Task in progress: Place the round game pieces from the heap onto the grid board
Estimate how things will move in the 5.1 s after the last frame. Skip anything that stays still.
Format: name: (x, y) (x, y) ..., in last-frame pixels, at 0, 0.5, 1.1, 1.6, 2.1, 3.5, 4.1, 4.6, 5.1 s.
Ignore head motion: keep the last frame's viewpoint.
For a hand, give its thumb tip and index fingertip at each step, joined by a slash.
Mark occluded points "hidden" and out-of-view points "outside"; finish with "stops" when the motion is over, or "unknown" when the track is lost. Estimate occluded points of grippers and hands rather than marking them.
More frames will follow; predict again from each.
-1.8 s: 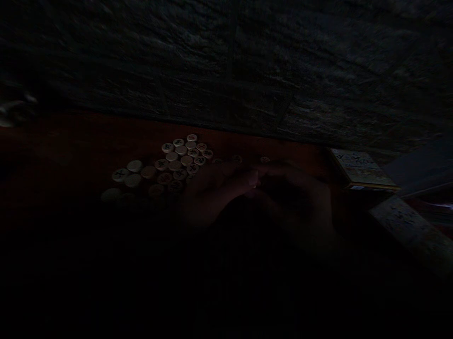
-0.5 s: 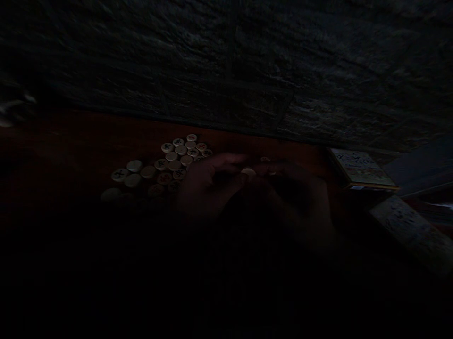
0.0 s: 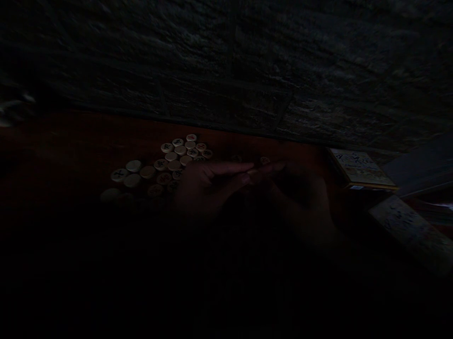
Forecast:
left hand: (255, 176)/(258, 164) (262, 185)/(264, 166) (253, 176)/(261, 166) (263, 183)/(264, 166) (262, 179)/(262, 167) (259, 180)/(263, 168) (263, 187)/(264, 174) (261, 186)/(261, 173) (256, 175)/(261, 171)
right hand: (251, 177)/(255, 177) (253, 174)/(253, 180) (248, 183)/(254, 181) (248, 177)/(252, 182) (248, 178)/(252, 183) (252, 176)/(258, 172) (249, 179)/(256, 178) (249, 180)/(253, 179) (253, 188)/(257, 174)

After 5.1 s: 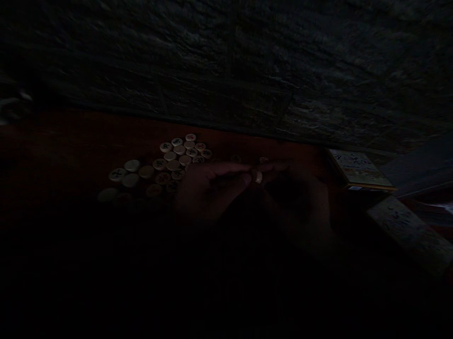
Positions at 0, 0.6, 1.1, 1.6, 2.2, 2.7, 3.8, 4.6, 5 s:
round wooden chess piece with red character: (257, 177) (251, 178) (256, 179) (271, 203) hidden hidden hidden hidden hidden
left hand: (255, 175)/(260, 171) (258, 172)/(260, 171) (248, 172)/(254, 171) (240, 174)/(249, 180) (255, 206)/(261, 212) (255, 214)/(262, 225) (255, 217)/(263, 228) (234, 172)/(243, 178) (233, 178)/(241, 180)
right hand: (252, 189)/(256, 174) (248, 191)/(249, 172) (250, 191)/(255, 179) (278, 226)/(269, 214) (275, 297)/(246, 304) (277, 300)/(257, 310) (279, 306)/(272, 325) (308, 239)/(292, 241) (282, 208)/(269, 201)

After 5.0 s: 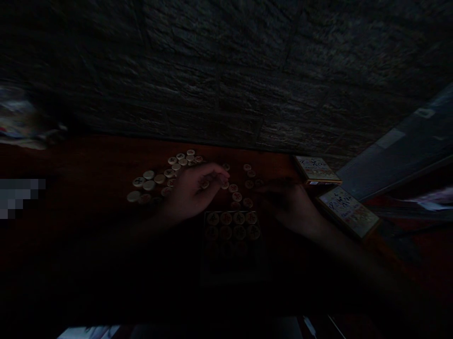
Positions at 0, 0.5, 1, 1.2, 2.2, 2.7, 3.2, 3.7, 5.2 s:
round wooden chess piece with red character: (248, 202) (249, 202) (243, 173) (231, 170) (233, 176) stops
left hand: (224, 177)/(229, 179) (227, 178)/(231, 182) (230, 178)/(233, 177) (233, 180)/(233, 172) (234, 174)/(238, 174) (237, 184)/(244, 177) (235, 178)/(238, 175) (239, 184)/(243, 178) (239, 182)/(242, 178)
right hand: (259, 198)/(251, 194) (249, 205)/(246, 204) (241, 175)/(242, 170) (233, 170)/(234, 167) (233, 174)/(232, 181) (230, 176)/(234, 185) (230, 178)/(231, 183) (231, 176)/(235, 187) (232, 178)/(233, 186)

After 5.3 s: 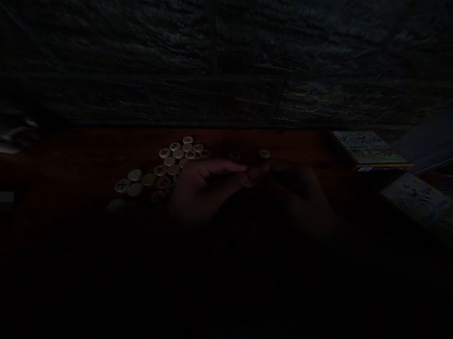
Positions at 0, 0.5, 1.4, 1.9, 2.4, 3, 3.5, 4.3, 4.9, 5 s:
round wooden chess piece with red character: (248, 178) (251, 175) (249, 177) (251, 174) (247, 168) (249, 172) (250, 174) (248, 178) (246, 171) (246, 169)
left hand: (254, 175)/(257, 172) (252, 177)/(259, 170) (254, 181)/(259, 168) (249, 172)/(256, 162) (251, 174)/(254, 157) (248, 171)/(254, 160) (255, 181)/(260, 178) (253, 173)/(255, 170) (247, 167)/(247, 165) (245, 168)/(246, 166)
right hand: (246, 172)/(247, 185) (241, 179)/(246, 183) (241, 177)/(243, 182) (240, 183)/(245, 178) (247, 173)/(242, 172) (242, 181)/(247, 176) (242, 177)/(253, 186) (251, 166)/(250, 180) (244, 174)/(241, 174) (243, 177)/(240, 172)

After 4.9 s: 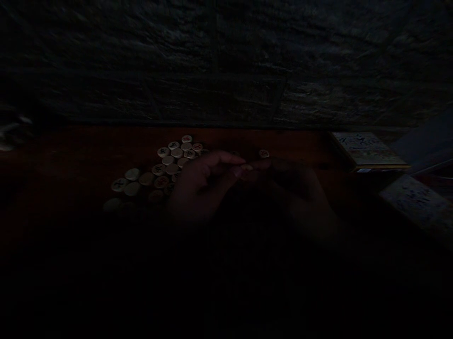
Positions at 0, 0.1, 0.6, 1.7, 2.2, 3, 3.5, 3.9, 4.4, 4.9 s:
left hand: (247, 167)/(246, 165) (245, 168)/(245, 166) (246, 168)/(248, 172) (247, 175)/(249, 171) stops
right hand: (243, 174)/(240, 174) (242, 177)/(239, 172) (235, 188)/(241, 177) (234, 194)/(237, 182) (235, 194)/(236, 186) (240, 194)/(237, 187) (240, 194)/(239, 188) stops

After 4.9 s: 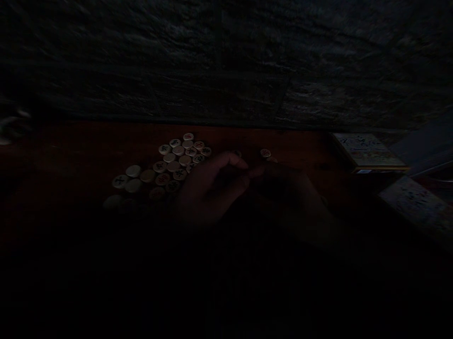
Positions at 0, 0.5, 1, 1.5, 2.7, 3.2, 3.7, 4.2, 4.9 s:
right hand: (241, 194)/(242, 189) (241, 194)/(242, 189) (243, 194)/(240, 186) (243, 195)/(242, 189) (243, 194)/(242, 189) (244, 194)/(242, 188) (244, 193)/(242, 187) (244, 193)/(241, 188) (254, 175)/(251, 173)

